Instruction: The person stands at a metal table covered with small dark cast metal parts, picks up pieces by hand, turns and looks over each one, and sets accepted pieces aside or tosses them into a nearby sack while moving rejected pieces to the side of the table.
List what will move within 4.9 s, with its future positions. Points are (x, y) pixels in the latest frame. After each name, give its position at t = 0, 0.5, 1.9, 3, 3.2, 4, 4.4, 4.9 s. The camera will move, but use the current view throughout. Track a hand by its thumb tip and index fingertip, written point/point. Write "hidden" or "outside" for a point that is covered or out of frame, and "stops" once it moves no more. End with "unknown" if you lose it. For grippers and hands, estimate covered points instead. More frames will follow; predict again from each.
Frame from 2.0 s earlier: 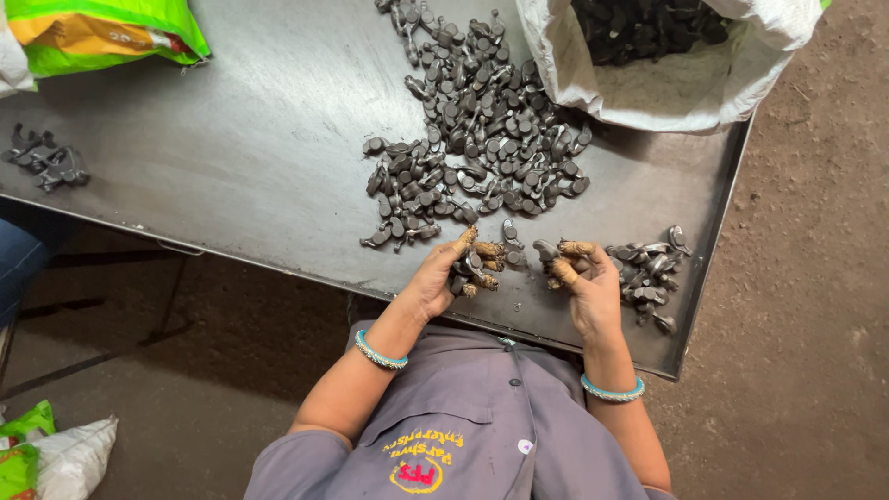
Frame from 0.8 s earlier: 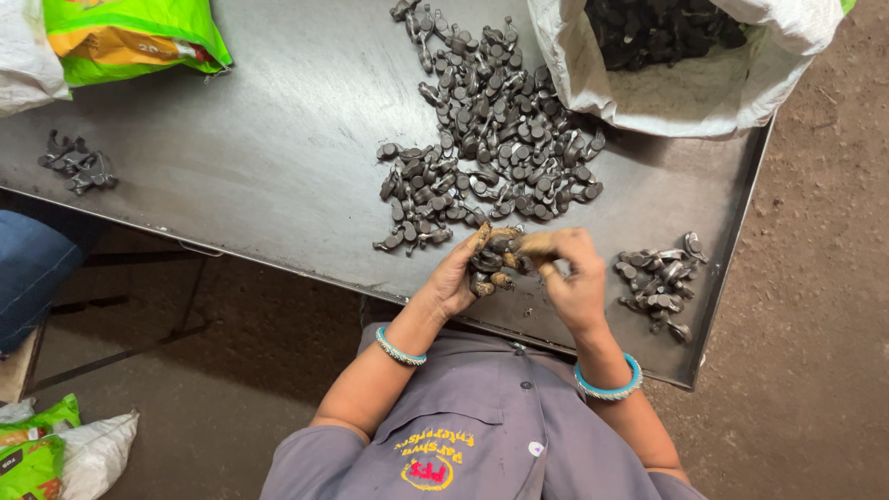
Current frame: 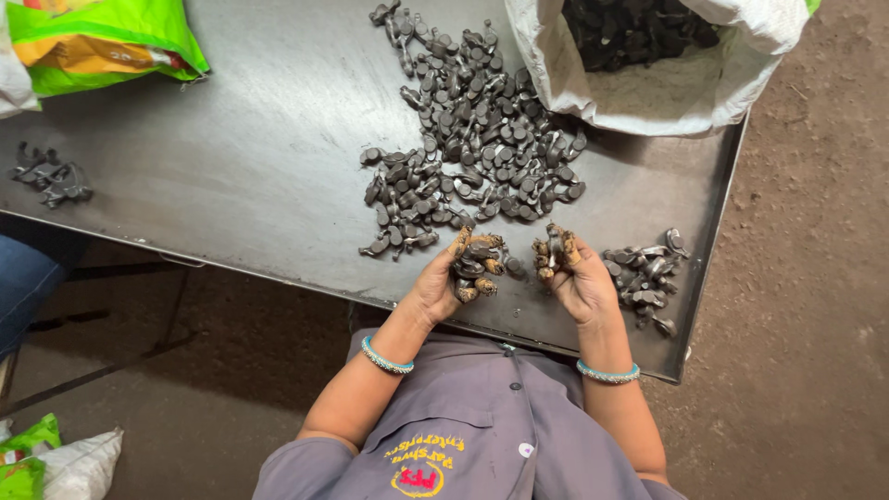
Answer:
handful of dark metal parts: (471, 262) (488, 273) hidden hidden hidden hidden hidden hidden
dark cast metal part: (554, 250) (512, 261) hidden hidden hidden hidden hidden hidden
dark cast metal part: hidden hidden hidden (562, 263) (525, 279) hidden hidden hidden
dark cast metal part: hidden hidden hidden hidden hidden (566, 267) (546, 268) hidden
left hand: (462, 238)/(489, 239) (472, 242)/(502, 244) (571, 71)/(576, 47) (507, 262)/(506, 236) (502, 252)/(519, 259) (499, 253)/(500, 240) (499, 250)/(511, 256) (476, 240)/(481, 242)
right hand: (568, 237)/(554, 231) (528, 257)/(531, 244) (562, 169)/(573, 134) (571, 273)/(573, 248) (551, 278)/(561, 249) (574, 268)/(571, 257) (560, 269)/(553, 256) (529, 255)/(542, 237)

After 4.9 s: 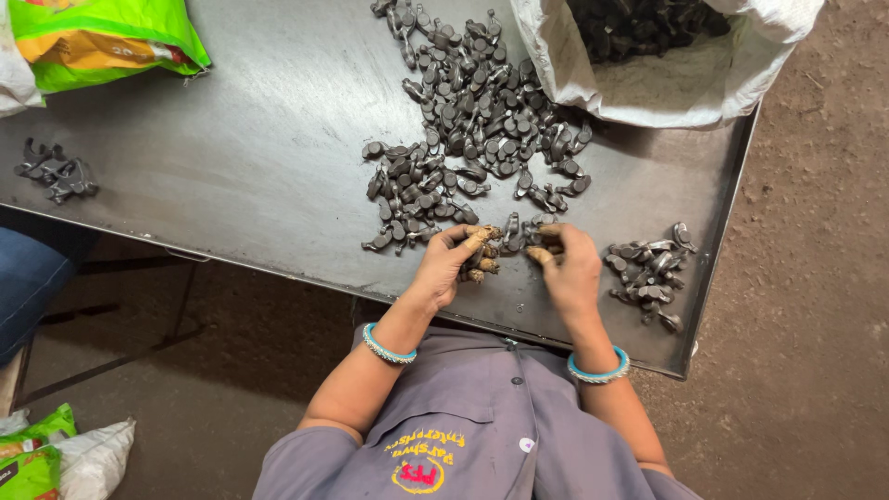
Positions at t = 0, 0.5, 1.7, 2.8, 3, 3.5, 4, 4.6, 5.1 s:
handful of dark metal parts: (472, 257) (488, 262) (491, 260) (502, 273) (499, 271) (503, 273) (488, 255) (497, 257) (499, 262)
dark cast metal part: hidden (576, 249) (548, 255) (535, 256) (540, 256) (536, 262) hidden hidden hidden
dark cast metal part: hidden hidden (553, 199) (553, 199) (553, 199) (553, 199) (556, 202) (564, 244) hidden
left hand: (479, 234)/(485, 236) (492, 241)/(500, 244) (521, 268)/(519, 250) (511, 255)/(519, 252) (514, 256)/(515, 261) (512, 247)/(521, 254) (480, 220)/(501, 232) (490, 223)/(516, 233) (489, 235)/(511, 239)
right hand: (533, 250)/(547, 232) (582, 263)/(569, 241) (557, 263)/(569, 236) (546, 267)/(543, 249) (551, 264)/(544, 245) (547, 270)/(546, 249) (550, 219)/(560, 193) (574, 249)/(563, 233) (537, 212)/(552, 189)

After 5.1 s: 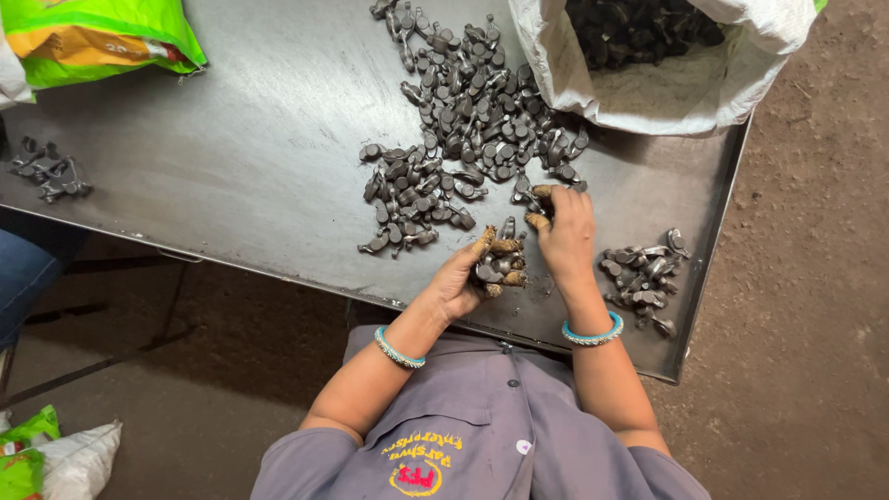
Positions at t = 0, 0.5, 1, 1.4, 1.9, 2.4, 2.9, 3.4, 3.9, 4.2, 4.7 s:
handful of dark metal parts: (495, 265) (488, 269) (496, 276) (616, 84) hidden hidden hidden hidden hidden hidden hidden
dark cast metal part: (532, 203) (557, 246) (551, 258) (664, 267) hidden hidden hidden hidden hidden hidden hidden
dark cast metal part: (570, 191) (570, 191) (570, 191) (570, 191) (565, 195) (544, 245) (566, 263) (556, 268) hidden hidden hidden
left hand: (485, 238)/(507, 243) (483, 243)/(504, 244) (499, 249)/(507, 245) (611, 54)/(622, 51) (471, 201)/(460, 134) (412, 260)/(373, 190) (469, 262)/(430, 199) (494, 246)/(478, 219) (490, 265)/(478, 245) (497, 285)/(479, 244) (512, 277)/(508, 240)
right hand: (533, 216)/(548, 194) (568, 249)/(559, 235) (572, 259)/(560, 247) (666, 276)/(677, 258) (575, 220)/(575, 190) (548, 258)/(558, 241) (571, 270)/(565, 257) (567, 273)/(556, 261) (512, 277)/(521, 251) (545, 282)/(565, 263) (560, 271)/(572, 258)

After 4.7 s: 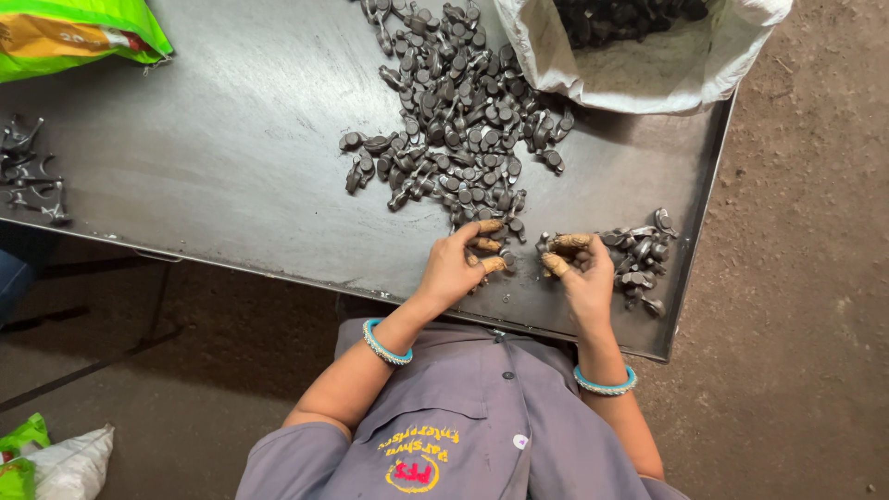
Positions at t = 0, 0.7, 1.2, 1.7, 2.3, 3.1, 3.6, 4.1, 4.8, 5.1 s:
dark cast metal part: (547, 244) (521, 257) (443, 203) outside hidden hidden hidden hidden hidden hidden
dark cast metal part: hidden hidden (517, 260) (506, 255) (538, 255) hidden hidden hidden hidden hidden
dark cast metal part: hidden hidden hidden hidden hidden (518, 225) (537, 251) (531, 258) (531, 260) (533, 266)
handful of dark metal parts: hidden hidden hidden hidden hidden hidden hidden (456, 246) (485, 263) (488, 268)
left hand: (501, 263)/(496, 226) (509, 251)/(516, 234) (463, 189)/(462, 188) outside (481, 221)/(485, 211) (467, 235)/(471, 236) (467, 229)/(461, 218) (475, 240)/(477, 234) (512, 268)/(510, 256) (507, 256)/(511, 249)
right hand: (549, 255)/(561, 242) (536, 263)/(537, 250) (503, 271)/(520, 254) (504, 272)/(513, 250) (547, 259)/(538, 245) (512, 240)/(521, 210) (540, 266)/(549, 233) (542, 262)/(543, 247) (537, 270)/(546, 249) (540, 273)/(541, 255)

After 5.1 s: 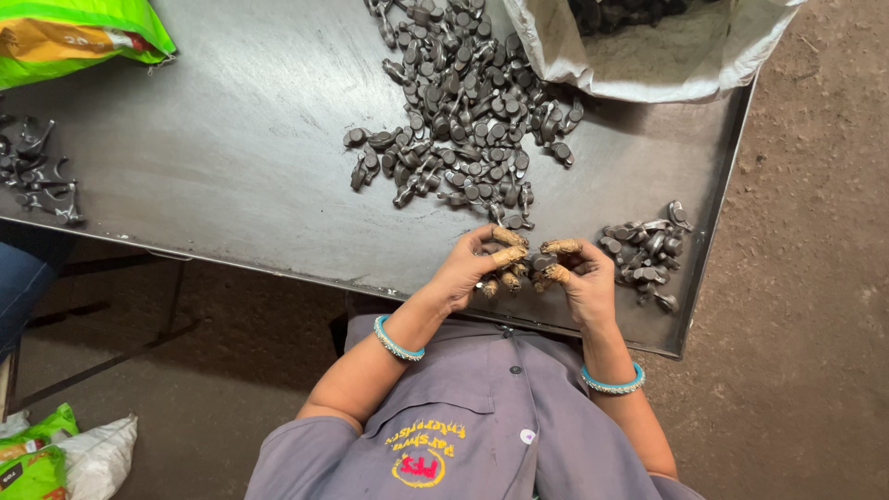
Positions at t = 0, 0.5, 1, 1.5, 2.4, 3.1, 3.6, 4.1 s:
handful of dark metal parts: (496, 264) (477, 265) (456, 246) (472, 241) (464, 256) (477, 256) (484, 262) (456, 241)
dark cast metal part: hidden hidden (513, 259) (550, 251) hidden hidden hidden hidden
dark cast metal part: hidden hidden hidden hidden (522, 236) (560, 241) (503, 252) hidden
left hand: (516, 251)/(519, 244) (489, 231)/(500, 239) (482, 237)/(484, 219) (494, 243)/(489, 209) (474, 226)/(485, 225) (486, 235)/(494, 234) (475, 224)/(503, 237) (445, 207)/(476, 212)
right hand: (549, 268)/(551, 249) (526, 261)/(530, 238) (510, 277)/(514, 249) (557, 253)/(552, 238) (520, 255)/(527, 221) (570, 250)/(561, 232) (524, 255)/(525, 235) (526, 246)/(534, 224)

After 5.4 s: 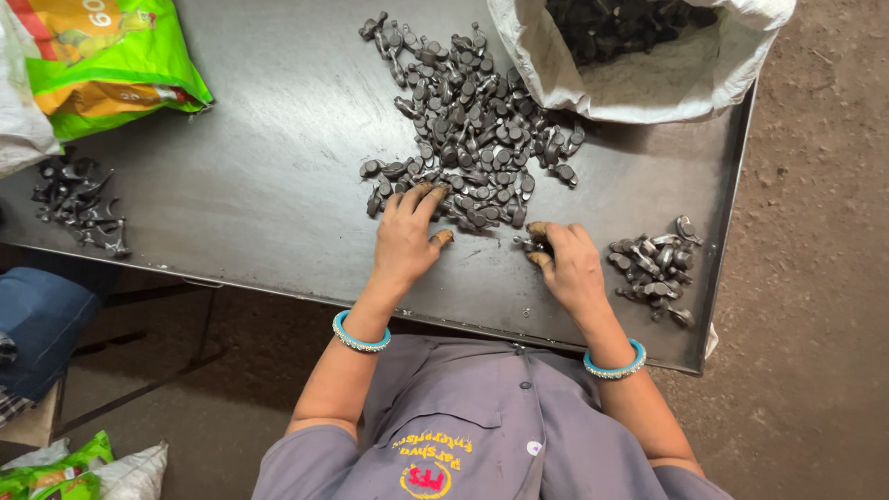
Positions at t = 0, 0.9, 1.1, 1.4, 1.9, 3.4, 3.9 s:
dark cast metal part: (532, 246) (565, 265) (513, 282) hidden hidden hidden hidden
dark cast metal part: hidden hidden hidden (528, 253) (559, 261) hidden hidden
handful of dark metal parts: hidden hidden hidden (465, 267) (485, 271) (490, 267) (507, 286)
left hand: (446, 236)/(440, 190) (508, 253)/(499, 238) (495, 250)/(513, 258) (474, 248)/(480, 253) (491, 252)/(500, 256) (522, 275)/(516, 250) (520, 265)/(525, 271)
right hand: (531, 254)/(536, 229) (583, 270)/(567, 261) (543, 273)/(541, 258) (528, 266)/(534, 240) (574, 266)/(563, 254) (561, 274)/(568, 257) (563, 263)/(550, 257)

